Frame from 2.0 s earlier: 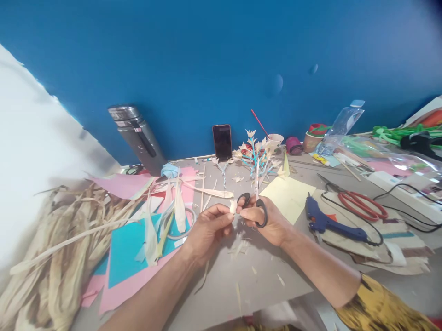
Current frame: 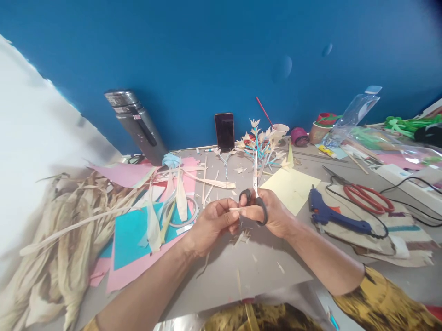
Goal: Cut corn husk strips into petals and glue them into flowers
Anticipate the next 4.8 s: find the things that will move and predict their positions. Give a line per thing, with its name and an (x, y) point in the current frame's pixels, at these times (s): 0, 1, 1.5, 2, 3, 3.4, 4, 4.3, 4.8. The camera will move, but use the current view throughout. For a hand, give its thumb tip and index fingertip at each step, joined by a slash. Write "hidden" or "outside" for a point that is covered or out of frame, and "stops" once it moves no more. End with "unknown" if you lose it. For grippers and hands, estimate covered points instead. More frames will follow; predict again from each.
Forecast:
small pale corn husk petal: (235, 210) (237, 214) (241, 216) (236, 214) (238, 211) (239, 207) (240, 209) (241, 206) (242, 205)
left hand: (243, 213)/(236, 217) (242, 219)/(236, 219) (242, 212)/(237, 219) (234, 203)/(234, 218) (236, 211)/(237, 218) (240, 208)/(235, 216) stops
right hand: (239, 214)/(243, 207) (240, 217)/(244, 209) (240, 218)/(244, 209) (240, 215)/(245, 209) (243, 212)/(247, 208) (241, 211)/(241, 205) (242, 208)/(243, 204) (242, 206)/(242, 203) (249, 201)/(249, 203)

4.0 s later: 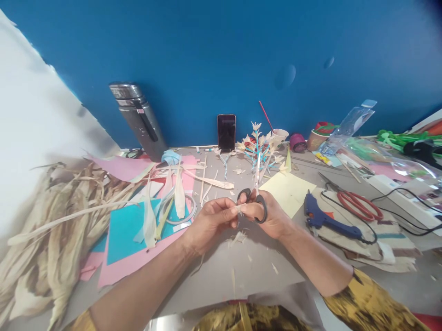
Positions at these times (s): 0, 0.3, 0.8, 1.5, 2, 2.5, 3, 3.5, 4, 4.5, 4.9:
black-handled scissors: (256, 191) (256, 191) (259, 187) (259, 189) (257, 190) (253, 191) (247, 195) (233, 211) stops
small pale corn husk petal: (239, 209) (240, 206) (241, 205) (234, 199) (232, 199) (229, 199) (228, 199) (220, 193) stops
left hand: (239, 208)/(234, 217) (239, 208)/(234, 216) (239, 209)/(234, 218) (233, 202)/(228, 207) (236, 204)/(232, 204) (231, 202)/(226, 208) (232, 202)/(228, 206) (225, 196)/(220, 201) stops
right hand: (241, 208)/(241, 204) (241, 206)/(240, 203) (248, 202)/(248, 203) (243, 199)/(246, 197) (240, 201)/(244, 198) (237, 207)/(239, 201) (231, 209)/(237, 209) (231, 223)/(239, 236) (230, 224)/(245, 238) stops

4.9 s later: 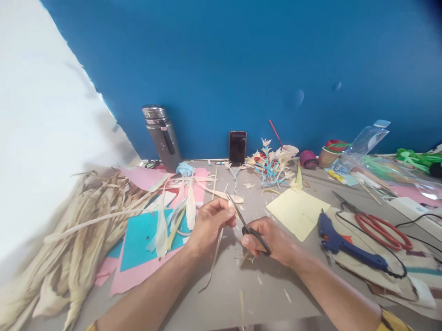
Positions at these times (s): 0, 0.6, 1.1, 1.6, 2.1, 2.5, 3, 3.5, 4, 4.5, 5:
black-handled scissors: (245, 226) (259, 211) (247, 227) (246, 228) (247, 227) (257, 211) (264, 208) stops
small pale corn husk petal: (231, 206) (236, 208) (236, 210) (234, 209) (234, 209) (238, 210) (245, 215) (239, 211) (242, 214) (245, 214) (247, 221)
left hand: (236, 209)/(230, 215) (239, 215)/(233, 219) (239, 219)/(234, 221) (237, 217)/(233, 218) (237, 216)/(232, 218) (241, 215)/(235, 220) (243, 214)/(241, 222) (242, 213)/(234, 221) (243, 216)/(238, 223) (240, 213)/(241, 223) (244, 218)/(238, 222)
right hand: (240, 240)/(257, 256) (243, 226)/(248, 225) (245, 237)/(253, 257) (244, 239)/(253, 257) (242, 239)/(257, 257) (244, 226)/(249, 231) (249, 224)/(252, 220) (249, 216)/(251, 219) (249, 216)/(249, 215) (251, 221)/(252, 219) (251, 224)/(251, 219)

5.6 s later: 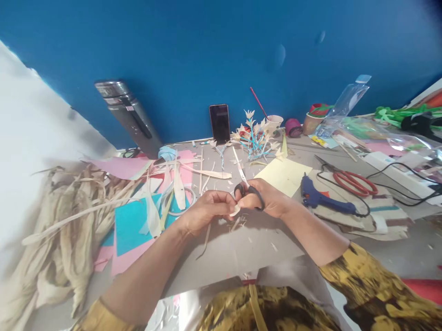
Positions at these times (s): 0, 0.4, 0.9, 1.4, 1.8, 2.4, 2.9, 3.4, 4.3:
black-handled scissors: (244, 183) (234, 188) (228, 196) (228, 197) (229, 198) (229, 199) (232, 191) (230, 198) (240, 188)
small pale corn husk petal: (235, 211) (216, 177) (215, 175) (214, 176) (214, 176) (215, 177) (217, 177) (217, 181) (226, 185)
left hand: (237, 209)/(233, 211) (218, 181)/(213, 188) (217, 177)/(212, 185) (217, 177)/(213, 186) (218, 179)/(213, 187) (217, 178)/(213, 186) (219, 182)/(214, 189) (219, 186)/(213, 192) (228, 188)/(225, 194)
right hand: (238, 203)/(238, 201) (231, 196)/(232, 213) (224, 206)/(233, 224) (223, 207)/(234, 225) (220, 209)/(235, 223) (221, 211)/(235, 224) (228, 198)/(236, 218) (225, 207)/(239, 222) (230, 203)/(246, 205)

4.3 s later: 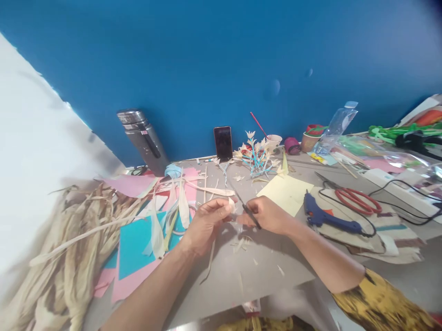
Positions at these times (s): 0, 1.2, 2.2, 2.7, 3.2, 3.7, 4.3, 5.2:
black-handled scissors: (244, 206) (263, 225) hidden hidden hidden hidden hidden (268, 246)
small pale corn husk petal: (231, 203) (242, 222) (241, 212) (239, 213) (239, 217) (240, 225) (239, 207) (207, 217)
left hand: (233, 207)/(230, 212) (248, 227)/(242, 231) (248, 218)/(242, 218) (248, 219)/(242, 219) (247, 218)/(240, 223) (248, 222)/(243, 232) (246, 206)/(242, 209) (213, 209)/(208, 217)
right hand: (235, 222)/(251, 224) (271, 236)/(271, 232) (248, 218)/(246, 225) (247, 220)/(246, 228) (246, 224)/(246, 229) (249, 232)/(248, 234) (247, 209)/(249, 214) (266, 224)/(264, 226)

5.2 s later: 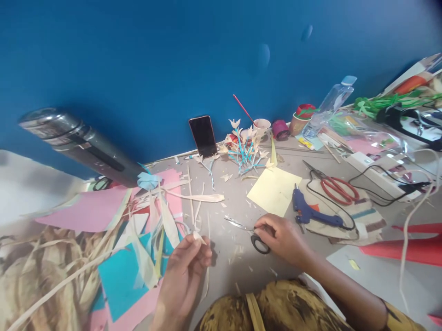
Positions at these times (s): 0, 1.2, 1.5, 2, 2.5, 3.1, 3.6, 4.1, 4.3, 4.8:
small pale corn husk petal: (198, 238) hidden hidden hidden (234, 201) stops
short yellowish corn husk piece: hidden hidden hidden (272, 212) (277, 256) (264, 240) (249, 296) (186, 231) stops
long yellow-green corn husk strip: (159, 253) (159, 253) (159, 253) (159, 253) (159, 253) (159, 253) (159, 253) (166, 251) (169, 250) (179, 246)
left hand: (203, 238)/(199, 242) (245, 177)/(248, 178) (239, 168)/(245, 171) (265, 208)/(257, 212) (266, 233)/(260, 239) (255, 228)/(253, 236) (246, 274)/(250, 281) (163, 239)/(171, 233) (151, 256)/(155, 261) (174, 258)/(173, 264)
right hand: (259, 230)/(257, 231) (277, 245)/(273, 243) (277, 246)/(272, 242) (273, 227)/(271, 225) (271, 232)/(271, 239) (297, 192)/(296, 198) (268, 148)/(283, 156) (270, 237)/(283, 240) (257, 246)/(266, 252) (223, 267)/(229, 261)

